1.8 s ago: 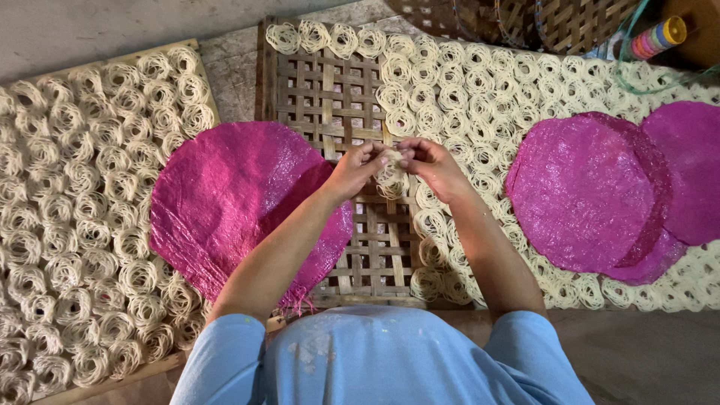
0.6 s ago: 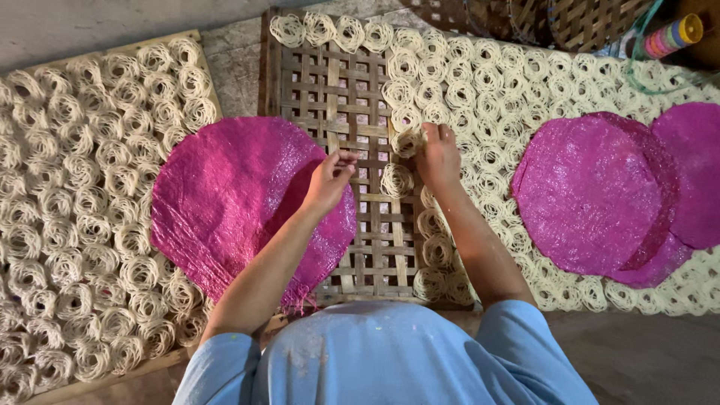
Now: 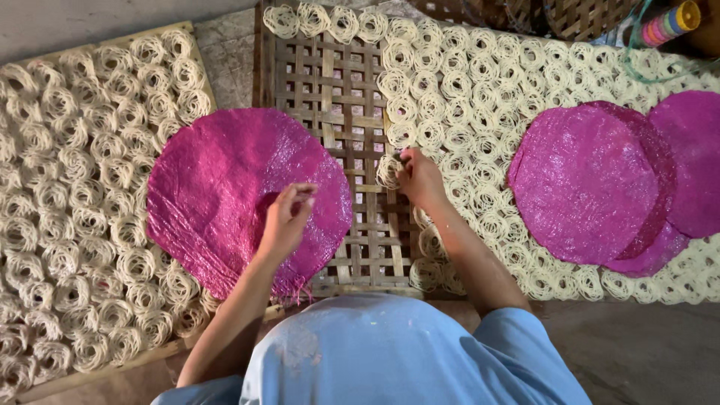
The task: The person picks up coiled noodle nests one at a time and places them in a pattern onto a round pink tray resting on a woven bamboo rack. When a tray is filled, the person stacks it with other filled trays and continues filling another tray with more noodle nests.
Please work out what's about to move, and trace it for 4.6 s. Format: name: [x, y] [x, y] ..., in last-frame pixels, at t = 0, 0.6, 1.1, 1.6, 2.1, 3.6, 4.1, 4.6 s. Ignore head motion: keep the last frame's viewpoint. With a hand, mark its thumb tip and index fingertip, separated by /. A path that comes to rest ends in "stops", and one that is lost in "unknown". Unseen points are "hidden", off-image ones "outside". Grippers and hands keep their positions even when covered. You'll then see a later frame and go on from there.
round magenta woven mat with frayed edge: [248, 202] [248, 202] [248, 202] [255, 198] [252, 197] [608, 148] [571, 187] [571, 187]
coiled noodle nest: [390, 171] [411, 153] [394, 155] [400, 159] stops
left hand: [311, 200]/[315, 189] [287, 219]/[290, 206] [253, 242]/[249, 227] [230, 258]/[227, 242] [202, 268]/[200, 255] [220, 187]/[211, 175] [292, 152]/[292, 142] [321, 165]/[319, 147]
right hand: [401, 174]/[406, 164] [414, 146]/[414, 134] [385, 163]/[386, 145] [341, 154]/[350, 147] [333, 140]/[341, 133] [673, 207]/[667, 199] [483, 203]/[492, 189] [344, 179]/[336, 179]

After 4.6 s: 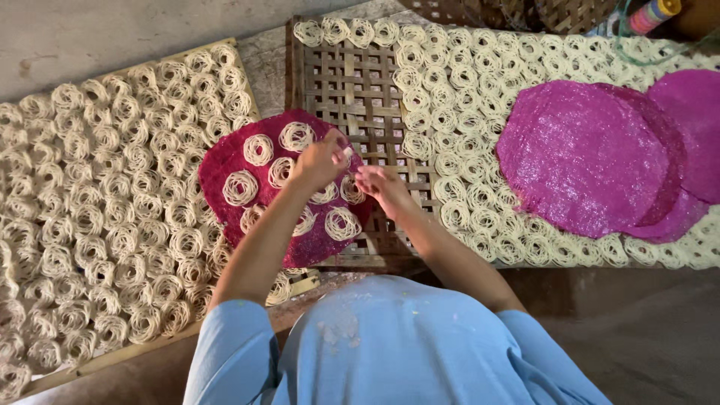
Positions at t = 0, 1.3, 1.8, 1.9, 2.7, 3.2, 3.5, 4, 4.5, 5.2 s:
coiled noodle nest: [341, 154] [421, 168] [421, 168] [421, 168] [421, 168] [421, 168] [421, 168] [421, 168] [421, 168] hidden
coiled noodle nest: [353, 188] [372, 184] [415, 194] [419, 193] [425, 194] [425, 194] [425, 194] [425, 194] [425, 194] hidden
coiled noodle nest: [342, 223] [342, 223] [342, 223] [342, 223] [414, 220] [422, 217] [425, 218] [425, 218] [425, 218] hidden
coiled noodle nest: [323, 190] [323, 190] [323, 190] [323, 190] [323, 190] [323, 190] [395, 243] [422, 244] stops
coiled noodle nest: [296, 137] [296, 137] [296, 137] [296, 137] [296, 137] [296, 137] [296, 137] [296, 137] [296, 137] [339, 128]
left hand: [345, 158]/[342, 142] [379, 195]/[376, 176] [338, 224]/[341, 203] [332, 221]/[335, 206] [330, 187]/[323, 162] [323, 189]/[322, 181] [400, 253]/[398, 226] [316, 220]/[314, 208] [297, 132]/[291, 125] [323, 148]/[317, 129]
right hand: [366, 170]/[359, 172] [405, 177]/[400, 182] [424, 191]/[420, 178] [425, 193]/[422, 177] [424, 216]/[421, 205] [431, 212]/[434, 198] [410, 238]/[407, 226] [427, 247]/[434, 223] [363, 211]/[362, 194] [350, 125]/[348, 126]

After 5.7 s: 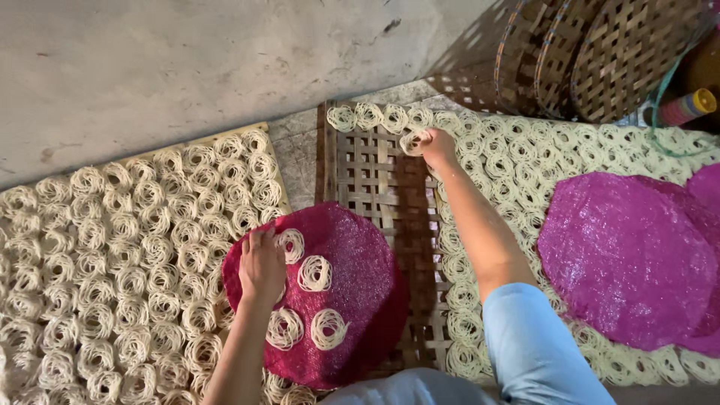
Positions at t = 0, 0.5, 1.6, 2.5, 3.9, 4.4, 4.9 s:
coiled noodle nest: [289, 245] [290, 246] [389, 141] hidden hidden hidden hidden
coiled noodle nest: [315, 273] [315, 273] [315, 273] [388, 164] hidden hidden hidden
coiled noodle nest: [266, 289] [266, 289] [266, 289] hidden [338, 135] stops
left hand: [282, 247]/[271, 231] [291, 243]/[289, 238] [309, 271]/[302, 262] [303, 268]/[292, 252] [324, 261]/[315, 247] [312, 263]/[303, 251] [303, 270]/[296, 259]
right hand: [421, 141]/[420, 135] [424, 130]/[423, 123] [394, 137]/[396, 121] [391, 162]/[385, 152] [345, 135]/[344, 130] [349, 116]/[345, 103] [344, 110]/[344, 104]

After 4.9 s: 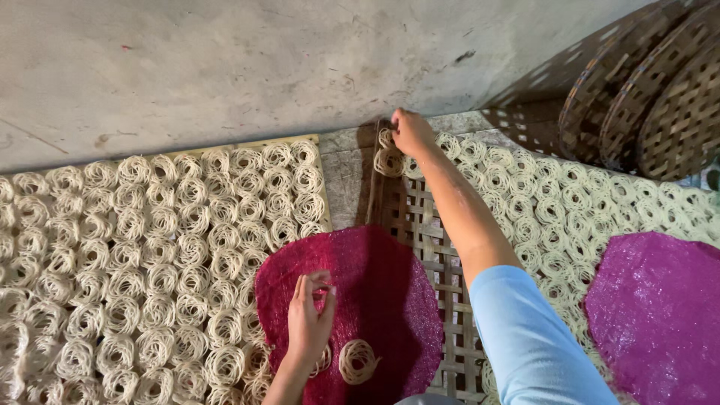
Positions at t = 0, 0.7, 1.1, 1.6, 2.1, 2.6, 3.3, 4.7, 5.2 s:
round dark crimson woven mat: [349, 318] [349, 318] [349, 318] [349, 318] [349, 318] [349, 318] [349, 318] [350, 305] [466, 236]
coiled noodle nest: [358, 361] [358, 361] [358, 361] [358, 361] [396, 382] [477, 214] [467, 197] stops
coiled noodle nest: [316, 357] [316, 357] [316, 357] [316, 357] [316, 357] [311, 349] [342, 326] [441, 190] [441, 190]
left hand: [331, 289]/[325, 276] [323, 295]/[318, 282] [314, 308]/[310, 285] [356, 338]/[350, 325] [404, 382]/[397, 361] [299, 343]/[298, 323] [342, 316]/[340, 302] [325, 344]/[320, 327] [327, 355]/[321, 338]
right hand: [391, 130]/[392, 123] [390, 123]/[390, 119] [390, 150]/[383, 142] [411, 323]/[406, 314] [401, 347]/[389, 351] [473, 202]/[470, 200] [433, 221]/[426, 221] [404, 251]/[412, 245] [577, 253]/[586, 246]

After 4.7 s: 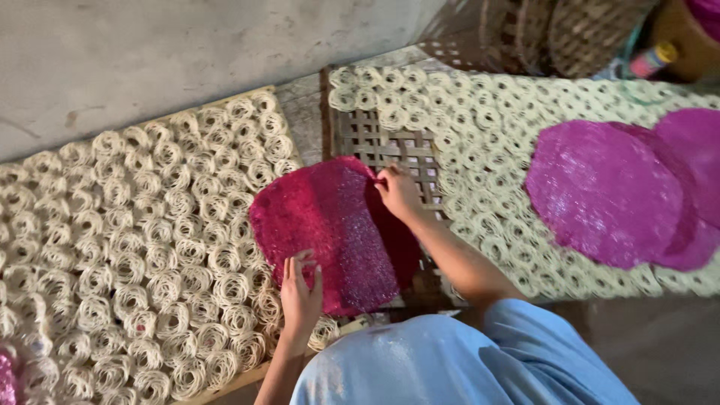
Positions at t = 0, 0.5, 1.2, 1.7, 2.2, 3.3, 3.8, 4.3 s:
round magenta woven mat with frayed edge: [604, 194] [604, 194] [604, 194] [604, 194] [611, 199] [703, 172] outside [625, 199]
round dark crimson woven mat: [334, 236] [422, 153] [562, 174] [560, 182] [570, 180] [680, 155] outside [594, 190]
round magenta woven mat: hidden hidden hidden hidden hidden [668, 178] outside [614, 201]
round dark crimson woven mat: [666, 192] [666, 192] [666, 192] [666, 192] [653, 184] [718, 169] outside [638, 198]
round magenta woven mat: [694, 163] [694, 163] [694, 163] [694, 163] [694, 163] [705, 168] outside [615, 200]
left hand: [317, 267]/[310, 254] [320, 272]/[312, 259] [375, 248]/[374, 234] [408, 241]/[407, 227] [364, 247]/[361, 231] [543, 228]/[549, 215] [567, 228]/[573, 211] [552, 238]/[556, 221]
right hand: [374, 183]/[380, 175] [515, 147]/[521, 139] [609, 208]/[636, 213] [617, 208]/[665, 216] [637, 203]/[662, 207] [709, 197]/outside outside [651, 218]/[657, 217]

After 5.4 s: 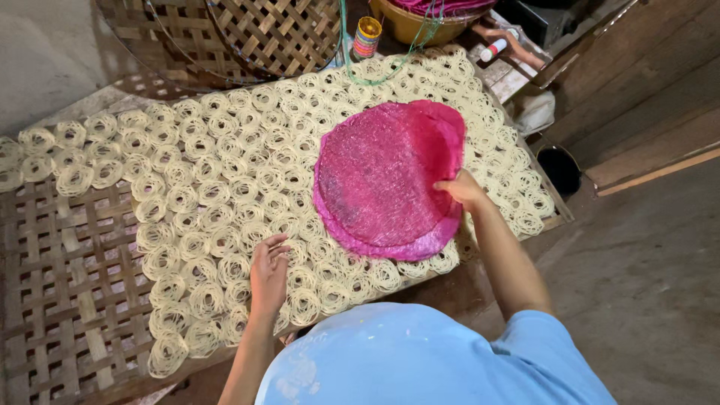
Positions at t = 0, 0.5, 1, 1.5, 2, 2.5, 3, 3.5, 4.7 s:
round magenta woven mat with frayed edge: [391, 182] [419, 66] outside outside hidden hidden hidden hidden hidden
round dark crimson woven mat: [385, 174] [412, 55] outside outside hidden hidden hidden hidden hidden
round magenta woven mat: [393, 185] [420, 68] outside outside hidden hidden hidden hidden hidden
round dark crimson woven mat: [403, 172] [420, 71] outside outside hidden hidden hidden hidden hidden
round magenta woven mat: [387, 191] [412, 80] outside outside hidden hidden hidden hidden hidden
round magenta woven mat: [402, 178] [426, 70] outside outside hidden hidden hidden hidden hidden
left hand: [282, 257]/[283, 237] [270, 254]/[271, 238] [256, 306]/[249, 295] [233, 298]/[226, 284] [95, 393]/[94, 377] outside outside outside outside
right hand: [432, 182]/[432, 170] [475, 3]/outside outside [409, 32]/[409, 26] [275, 252]/[272, 245] [168, 299]/[166, 296] outside outside [89, 373]/[92, 364]

